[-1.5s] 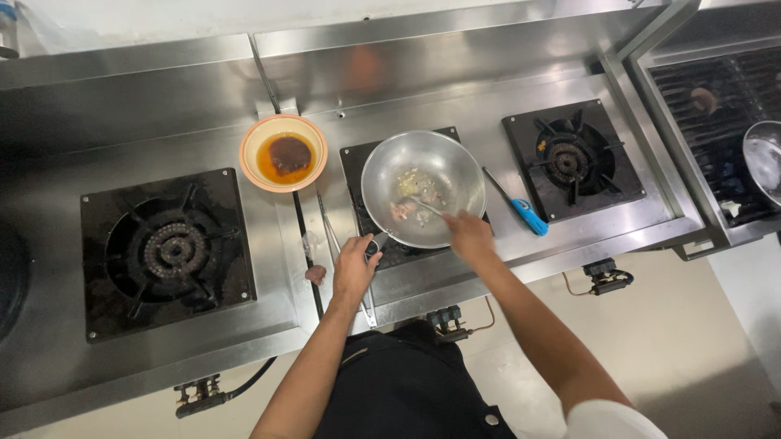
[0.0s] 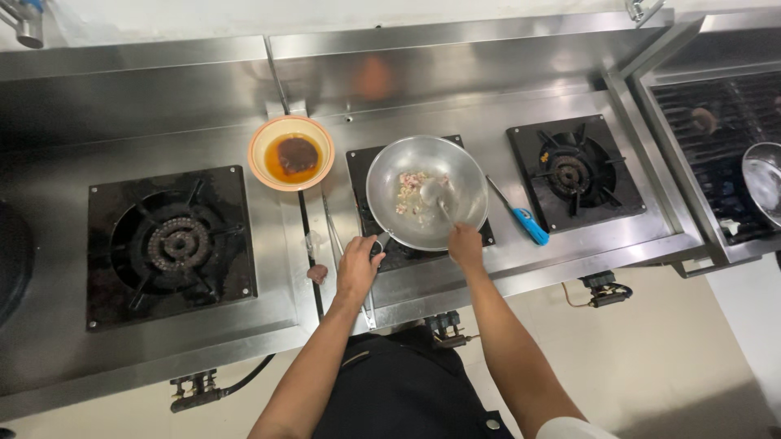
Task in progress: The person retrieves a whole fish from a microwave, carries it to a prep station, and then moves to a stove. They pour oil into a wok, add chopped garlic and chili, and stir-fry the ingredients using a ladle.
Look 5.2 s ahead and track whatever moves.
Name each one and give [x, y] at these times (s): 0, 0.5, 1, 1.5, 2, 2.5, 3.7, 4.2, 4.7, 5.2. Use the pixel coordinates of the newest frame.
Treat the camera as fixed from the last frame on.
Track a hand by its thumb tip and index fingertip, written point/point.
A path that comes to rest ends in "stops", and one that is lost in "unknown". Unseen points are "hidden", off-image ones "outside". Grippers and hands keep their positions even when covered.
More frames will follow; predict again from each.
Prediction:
metal ladle: [443, 207] [419, 205] [418, 206] [416, 217] [444, 210] [438, 223] [453, 190] [443, 231] [458, 216] [447, 199]
small brown lump of paste: [317, 273] [317, 273] [317, 273] [317, 273] [317, 273] [318, 272] [377, 223] [386, 197] [397, 199] [384, 202]
left hand: [383, 256]/[375, 237] [381, 257]/[374, 237] [382, 257]/[374, 237] [382, 255]/[375, 236] [383, 257]/[376, 236] [313, 279]/[310, 262] [369, 218]/[378, 220] [382, 193]/[387, 194] [398, 205]/[395, 195] [391, 208]/[382, 198]
right hand: [458, 226]/[460, 225] [439, 226]/[434, 222] [439, 225]/[433, 215] [434, 234]/[435, 235] [445, 232]/[445, 225] [451, 253]/[452, 241] [462, 210]/[462, 204] [457, 246]/[453, 238] [472, 235]/[470, 228] [456, 218]/[455, 207]

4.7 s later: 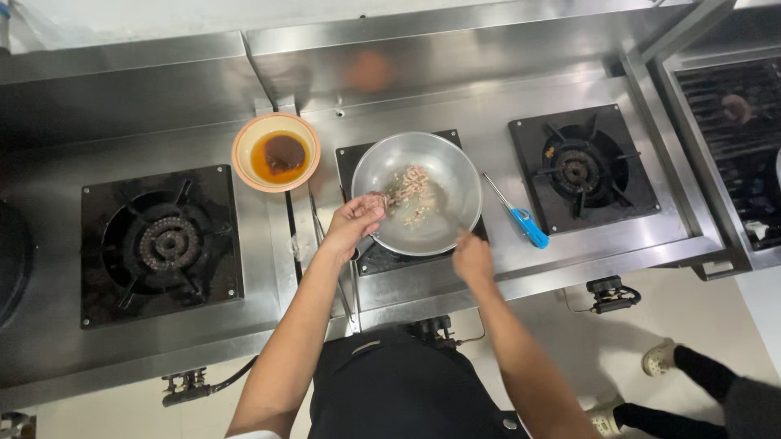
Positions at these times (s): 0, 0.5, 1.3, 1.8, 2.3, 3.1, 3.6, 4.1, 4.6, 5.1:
metal ladle: [449, 218] [438, 200] [462, 186] [428, 209] [436, 216] [436, 195] [437, 209] [449, 239] [456, 228] [433, 229]
small brown lump of paste: [378, 204] [366, 207] [379, 206] [394, 193] [395, 180] [395, 185] [396, 190] stops
left hand: [380, 210]/[379, 198] [374, 212]/[366, 201] [383, 212]/[380, 201] [390, 197]/[393, 188] [395, 176]/[397, 172] [388, 179]/[393, 172] [391, 187]/[395, 179] [375, 192]/[378, 186] [393, 200]/[400, 189] [308, 209]/[315, 198]
right hand: [462, 239]/[462, 231] [447, 220]/[447, 208] [471, 214]/[473, 204] [437, 240]/[444, 230] [444, 244]/[448, 235] [448, 219]/[449, 207] [456, 239]/[456, 226] [468, 267]/[464, 253] [473, 260]/[473, 242] [446, 275]/[445, 261]

